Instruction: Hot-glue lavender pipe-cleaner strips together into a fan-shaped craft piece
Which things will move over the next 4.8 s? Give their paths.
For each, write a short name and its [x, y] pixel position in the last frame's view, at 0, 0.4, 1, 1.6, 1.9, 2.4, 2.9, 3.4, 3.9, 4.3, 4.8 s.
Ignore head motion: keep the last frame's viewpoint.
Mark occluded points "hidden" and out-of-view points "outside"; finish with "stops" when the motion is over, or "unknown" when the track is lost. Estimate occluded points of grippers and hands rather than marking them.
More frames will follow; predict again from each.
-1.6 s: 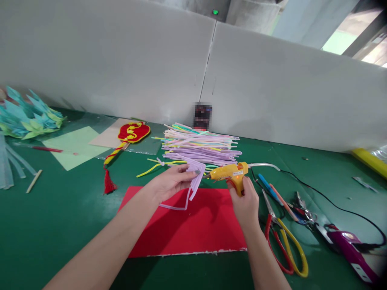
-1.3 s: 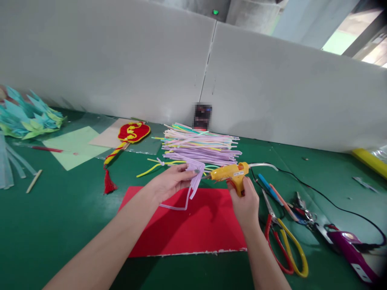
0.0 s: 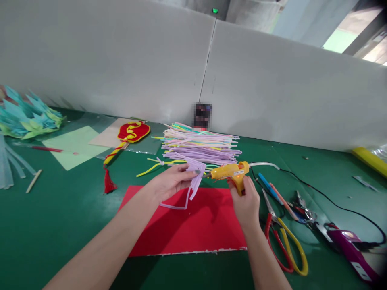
yellow hot glue gun: [233, 172] [234, 171] [235, 171] [238, 170] stops

